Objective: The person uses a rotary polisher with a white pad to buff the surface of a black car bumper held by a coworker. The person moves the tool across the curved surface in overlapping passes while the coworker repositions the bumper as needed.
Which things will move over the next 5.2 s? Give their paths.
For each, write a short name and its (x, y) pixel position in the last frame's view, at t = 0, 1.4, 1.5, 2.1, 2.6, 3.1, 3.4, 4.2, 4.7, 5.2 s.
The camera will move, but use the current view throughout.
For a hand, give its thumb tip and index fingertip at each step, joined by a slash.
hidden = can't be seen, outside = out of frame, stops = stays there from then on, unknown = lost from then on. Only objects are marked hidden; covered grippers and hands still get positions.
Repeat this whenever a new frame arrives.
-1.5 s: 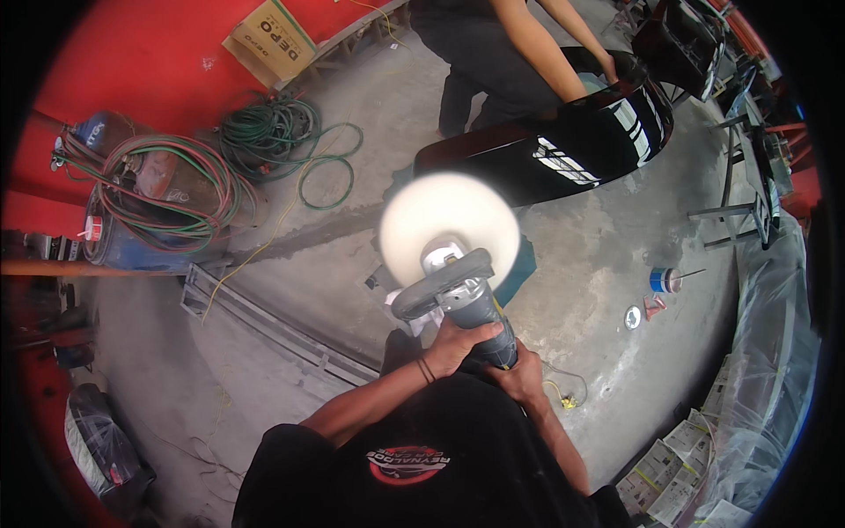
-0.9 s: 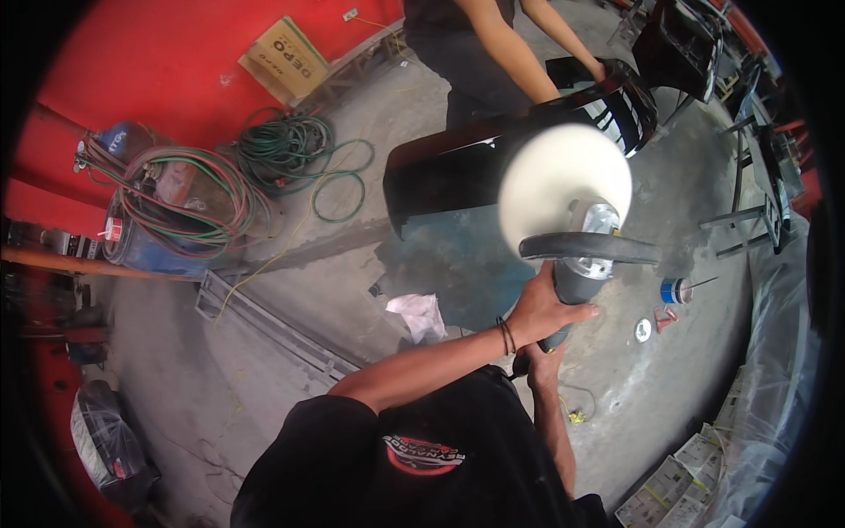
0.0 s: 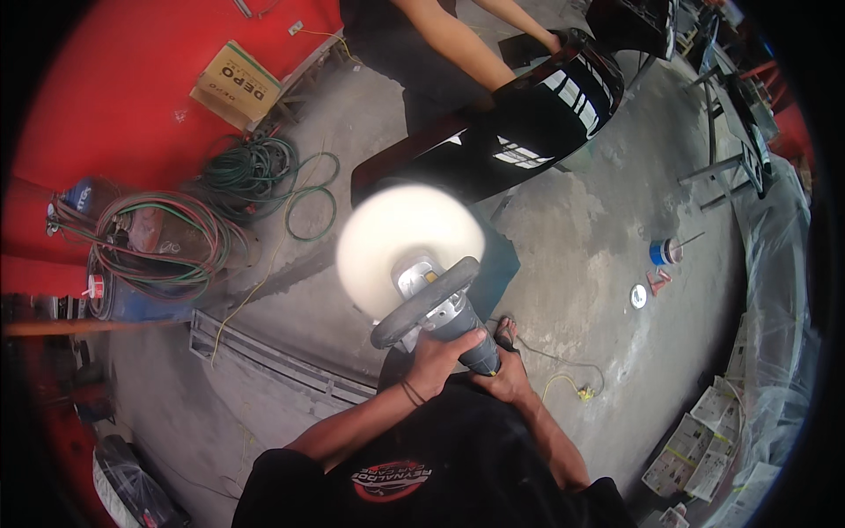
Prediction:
rotary polisher with white pad: (425, 288) (514, 207) (488, 213) (469, 245) (547, 179) (618, 154) (594, 177) (492, 246) (573, 219) (594, 221)
left hand: (479, 334)/(471, 319) (580, 262)/(552, 237) (553, 259)/(538, 241) (523, 265)/(527, 252) (617, 216)/(603, 204) (685, 211)/(634, 173) (669, 244)/(619, 205) (574, 297)/(556, 275) (640, 290)/(601, 245) (647, 290)/(609, 243)
right hand: (472, 376)/(478, 348) (557, 327)/(562, 313) (546, 326)/(552, 303) (558, 324)/(562, 296) (614, 296)/(616, 278) (659, 295)/(656, 289) (643, 328)/(645, 320) (573, 363)/(578, 340) (612, 347)/(615, 338) (616, 334)/(618, 327)

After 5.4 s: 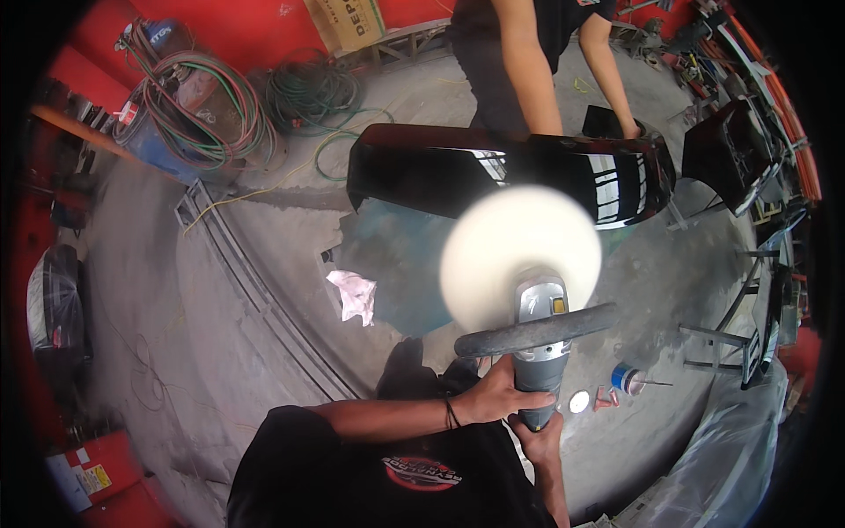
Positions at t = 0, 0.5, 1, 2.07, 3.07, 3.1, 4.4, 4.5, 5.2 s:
rotary polisher with white pad: (536, 310) (427, 278) (363, 254) (551, 282) (531, 249) (528, 249) (658, 211) (658, 213) (572, 231)
left hand: (550, 400)/(548, 347) (462, 344)/(464, 317) (395, 296)/(401, 274) (590, 363)/(585, 332) (599, 315)/(583, 282) (596, 312)/(580, 279) (688, 249)/(669, 246) (688, 252)/(668, 247) (635, 283)/(620, 269)
right hand: (509, 417)/(518, 406) (452, 380)/(472, 357) (421, 353)/(442, 334) (559, 384)/(559, 364) (571, 382)/(570, 351) (572, 382)/(569, 349) (661, 309)/(657, 311) (659, 311)/(654, 313) (606, 351)/(601, 333)

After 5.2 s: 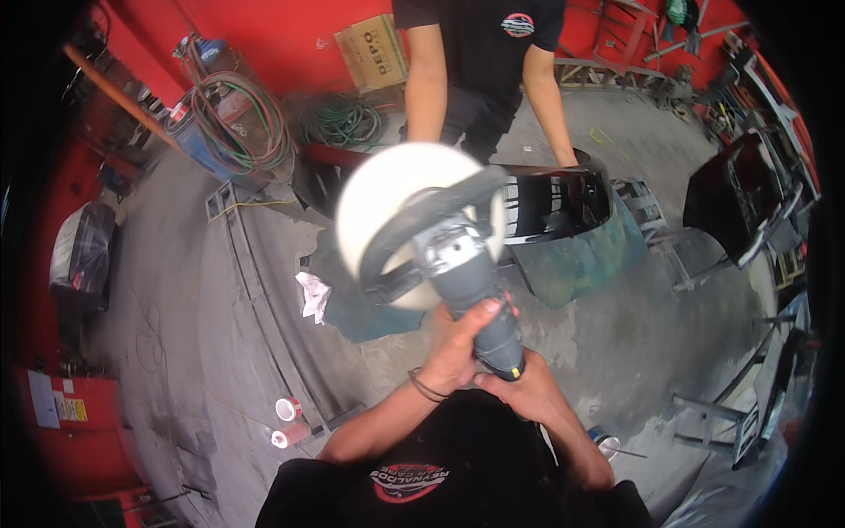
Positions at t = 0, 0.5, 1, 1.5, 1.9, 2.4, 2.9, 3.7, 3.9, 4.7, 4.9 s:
rotary polisher with white pad: (442, 248) (437, 283) (553, 281) (550, 308) (476, 361) (445, 301) (550, 290) (460, 307) (391, 293) (510, 270) (545, 276)
left hand: (495, 304)/(500, 293) (490, 337)/(495, 315) (587, 347)/(576, 333) (567, 371)/(557, 342) (512, 425)/(519, 398) (490, 380)/(489, 348) (569, 358)/(559, 334) (473, 389)/(480, 359) (421, 370)/(432, 338) (522, 354)/(531, 333) (557, 353)/(561, 332)
right hand: (481, 380)/(490, 364) (486, 402)/(499, 377) (540, 399)/(543, 397) (511, 400)/(512, 395) (483, 445)/(487, 423) (462, 409)/(467, 394) (516, 395)/(518, 390) (442, 410)/(450, 398) (414, 402)/(428, 383) (522, 408)/(494, 406) (562, 411)/(516, 403)

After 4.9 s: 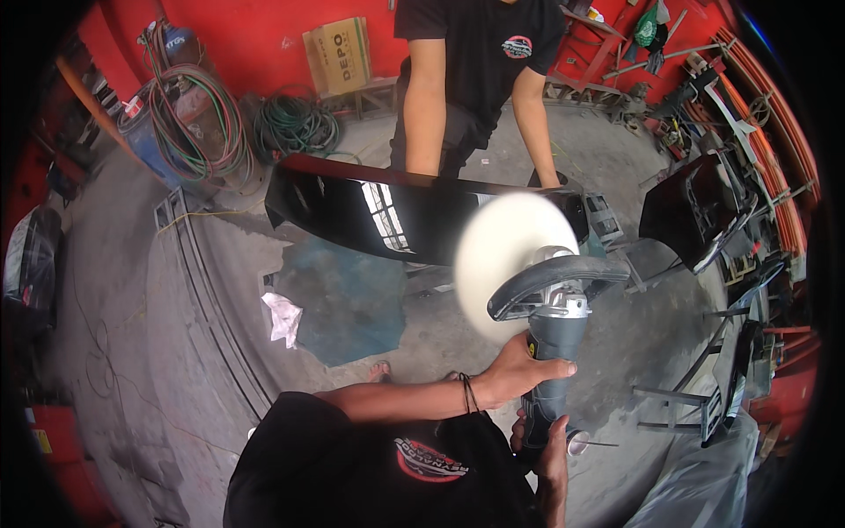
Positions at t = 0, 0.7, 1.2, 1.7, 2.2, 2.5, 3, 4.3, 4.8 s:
rotary polisher with white pad: (545, 297) (380, 270) (473, 286) (525, 296) (404, 276) (464, 285) (588, 274) (383, 298) (494, 290)
left hand: (570, 368)/(565, 347) (424, 338)/(439, 315) (507, 364)/(513, 343) (558, 373)/(553, 351) (450, 350)/(459, 321) (503, 359)/(506, 344) (624, 322)/(613, 318) (424, 354)/(422, 329) (539, 353)/(530, 337)
right hand: (569, 416)/(519, 414) (428, 404)/(439, 384) (519, 419)/(491, 421) (554, 427)/(519, 426) (453, 417)/(453, 396) (479, 424)/(484, 412) (593, 379)/(580, 388) (422, 408)/(443, 392) (503, 398)/(505, 381)

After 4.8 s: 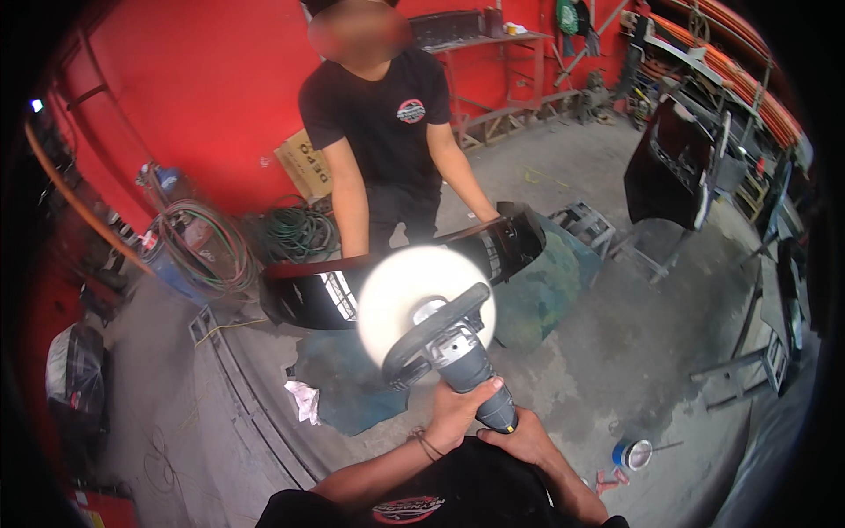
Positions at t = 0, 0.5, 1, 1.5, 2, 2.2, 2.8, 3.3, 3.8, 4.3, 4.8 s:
rotary polisher with white pad: (445, 337) (491, 312) (417, 341) (466, 315) (537, 266) (543, 264) (491, 307) (507, 310) (551, 284) (518, 333) (477, 333)
left hand: (497, 383)/(490, 370) (536, 354)/(525, 342) (477, 373)/(472, 352) (538, 335)/(525, 323) (587, 275)/(579, 279) (589, 278)/(575, 282) (558, 325)/(546, 321) (567, 328)/(542, 325) (594, 305)/(567, 306) (579, 344)/(552, 338) (545, 329)/(533, 327)
right hand: (483, 434)/(492, 418) (522, 412)/(524, 410) (496, 424)/(498, 409) (549, 398)/(553, 388) (598, 333)/(599, 333) (590, 334)/(590, 336) (560, 384)/(556, 381) (562, 380)/(558, 375) (583, 366)/(580, 366) (564, 402)/(558, 399) (562, 376)/(549, 367)

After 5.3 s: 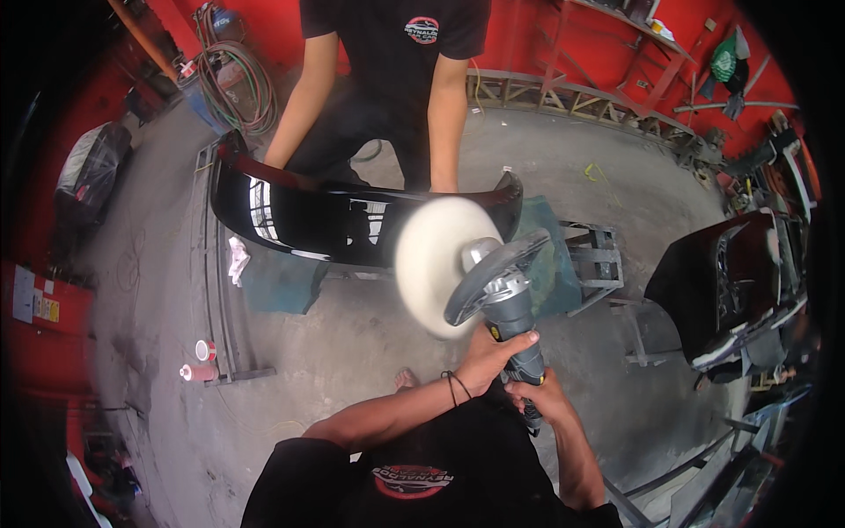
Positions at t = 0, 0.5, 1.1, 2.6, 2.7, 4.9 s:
rotary polisher with white pad: (483, 284) (533, 265) (429, 315) (355, 273) (348, 270) (239, 251)
left hand: (534, 336)/(525, 323) (575, 305)/(553, 292) (510, 356)/(498, 330) (395, 330)/(397, 312) (388, 328)/(392, 310) (268, 272)/(297, 248)
right hand: (508, 388)/(513, 387) (558, 357)/(556, 357) (504, 400)/(501, 387) (392, 379)/(399, 374) (389, 378)/(397, 371) (324, 338)/(333, 309)

